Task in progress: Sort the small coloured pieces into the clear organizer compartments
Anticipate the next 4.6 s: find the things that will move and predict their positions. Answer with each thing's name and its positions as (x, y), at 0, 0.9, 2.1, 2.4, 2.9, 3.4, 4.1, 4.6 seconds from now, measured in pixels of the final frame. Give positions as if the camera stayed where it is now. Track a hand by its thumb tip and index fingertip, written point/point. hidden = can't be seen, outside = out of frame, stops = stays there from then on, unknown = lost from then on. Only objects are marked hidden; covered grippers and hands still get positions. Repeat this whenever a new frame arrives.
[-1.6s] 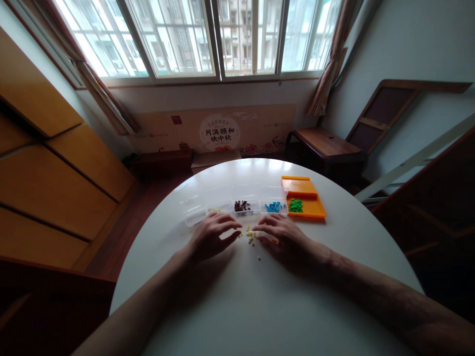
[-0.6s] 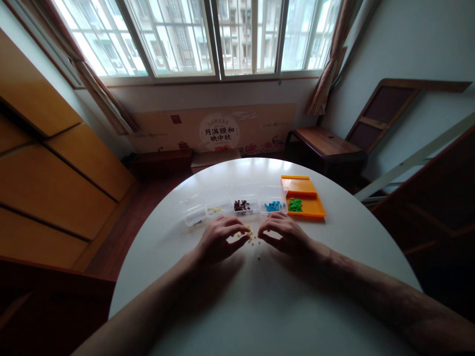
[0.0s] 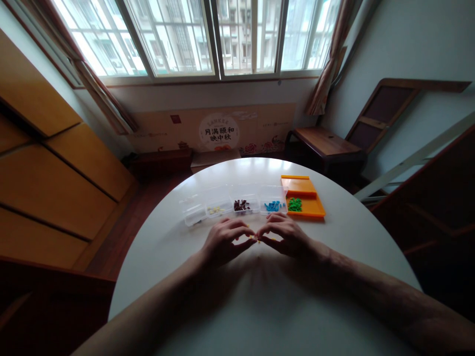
small yellow piece: (256, 238) (235, 218) hidden hidden hidden hidden hidden hidden
small yellow piece: hidden hidden hidden hidden (256, 239) (255, 237) (212, 207) (211, 207)
left hand: (255, 239)/(254, 238) (232, 218)/(233, 219) (221, 212)/(222, 213) (248, 235)/(248, 234) (257, 241)/(257, 243) (253, 240)/(255, 239) (210, 207)/(210, 210) (210, 209)/(210, 211)
right hand: (260, 239)/(260, 238) (262, 234)/(262, 237) (261, 237)/(261, 239) (261, 234)/(261, 236) (259, 239)/(259, 238) (260, 239)/(258, 236) (259, 241)/(249, 235) (259, 237)/(257, 239)

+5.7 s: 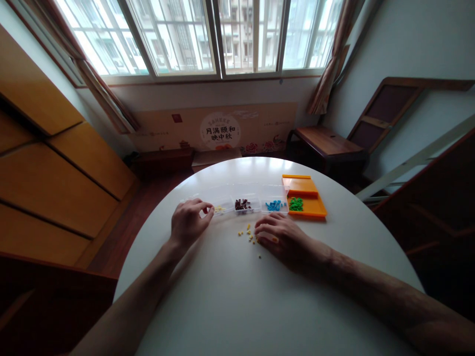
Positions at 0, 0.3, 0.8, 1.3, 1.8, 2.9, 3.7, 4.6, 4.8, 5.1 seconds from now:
small yellow piece: hidden hidden (256, 235) (240, 221) (215, 207) hidden hidden hidden hidden hidden
small yellow piece: hidden hidden hidden hidden hidden hidden (255, 236) (249, 232) (231, 217) (213, 208)
left hand: (212, 208)/(211, 211) (229, 217)/(230, 219) (255, 237)/(255, 236) (238, 222)/(238, 225) (214, 207)/(213, 210) (249, 232)/(247, 234) (253, 236)/(254, 236) (247, 232)/(247, 232) (230, 217)/(229, 218) (212, 208)/(212, 210)

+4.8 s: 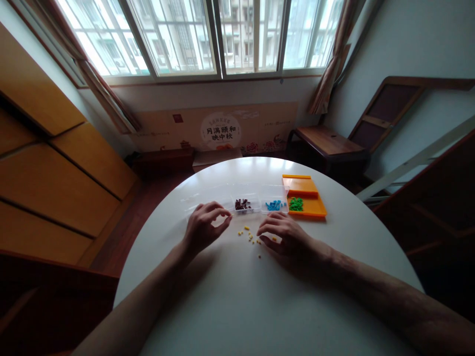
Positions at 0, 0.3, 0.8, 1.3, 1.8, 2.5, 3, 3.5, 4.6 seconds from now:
small yellow piece: (231, 217) (214, 207) hidden hidden hidden hidden hidden hidden hidden
small yellow piece: hidden hidden hidden hidden hidden (250, 238) (250, 237) (250, 238) (230, 216)
left hand: (230, 216)/(229, 217) (212, 207)/(212, 209) (212, 209)/(212, 212) (240, 225)/(238, 226) (249, 241)/(250, 235) (249, 243)/(250, 239) (248, 240)/(249, 239) (249, 241)/(248, 240) (228, 215)/(229, 217)

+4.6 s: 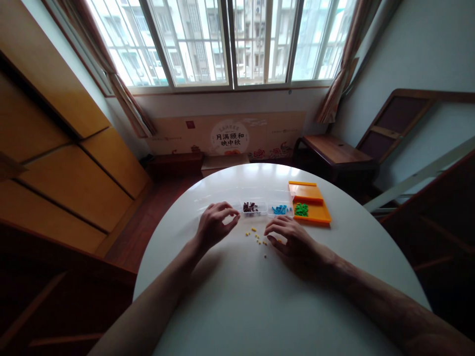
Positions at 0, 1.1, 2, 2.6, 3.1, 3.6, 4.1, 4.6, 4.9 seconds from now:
small grey piece: (265, 257) (265, 257) (265, 257) (265, 257) (265, 257) (262, 248) (258, 240) (227, 209) (226, 208)
left hand: (238, 215)/(238, 217) (230, 210)/(230, 213) (256, 242)/(257, 242) (230, 210)/(229, 212) (234, 214)/(234, 215) (265, 259)/(264, 253) (257, 240)/(256, 240) (226, 209)/(227, 210) (225, 208)/(226, 210)

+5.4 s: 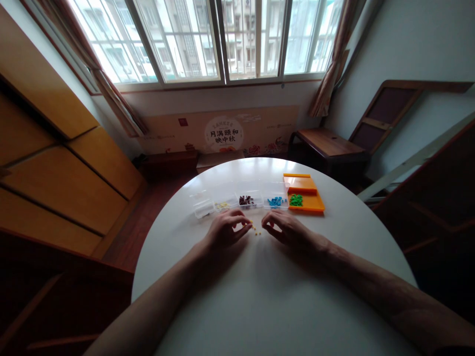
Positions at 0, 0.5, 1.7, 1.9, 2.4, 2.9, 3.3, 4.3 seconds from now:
small dark piece: hidden hidden (244, 232) (244, 230) (241, 224) (225, 212) (203, 206) hidden
left hand: (251, 226)/(250, 227) (259, 230)/(258, 229) (242, 226)/(242, 229) (241, 225)/(241, 228) (240, 225)/(239, 224) (225, 214)/(224, 216) (203, 207)/(203, 209) (239, 220)/(237, 220)
right hand: (267, 227)/(266, 230) (265, 229)/(265, 230) (266, 232)/(263, 232) (265, 231)/(263, 232) (266, 231)/(264, 231) (266, 231)/(264, 231) (276, 233)/(272, 233) (273, 226)/(273, 229)

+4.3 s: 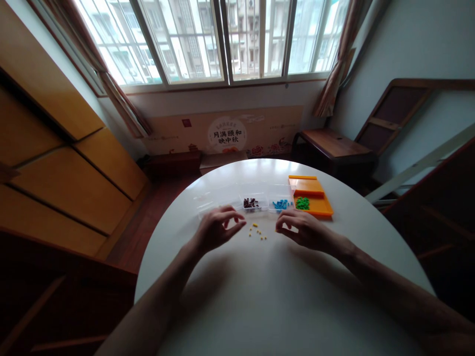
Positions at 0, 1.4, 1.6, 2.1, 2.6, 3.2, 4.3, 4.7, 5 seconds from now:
left hand: (244, 224)/(242, 224) (210, 209)/(209, 211) (208, 211)/(205, 213) (229, 211)/(228, 210) (267, 238)/(262, 236) (259, 231)/(261, 233) (232, 215)/(231, 216) (267, 242)/(263, 239) (264, 238)/(263, 238)
right hand: (279, 231)/(280, 234) (269, 240)/(265, 241) (269, 238)/(268, 242) (270, 233)/(270, 235) (269, 238)/(268, 238) (270, 236)/(264, 233) (269, 237)/(267, 239) stops

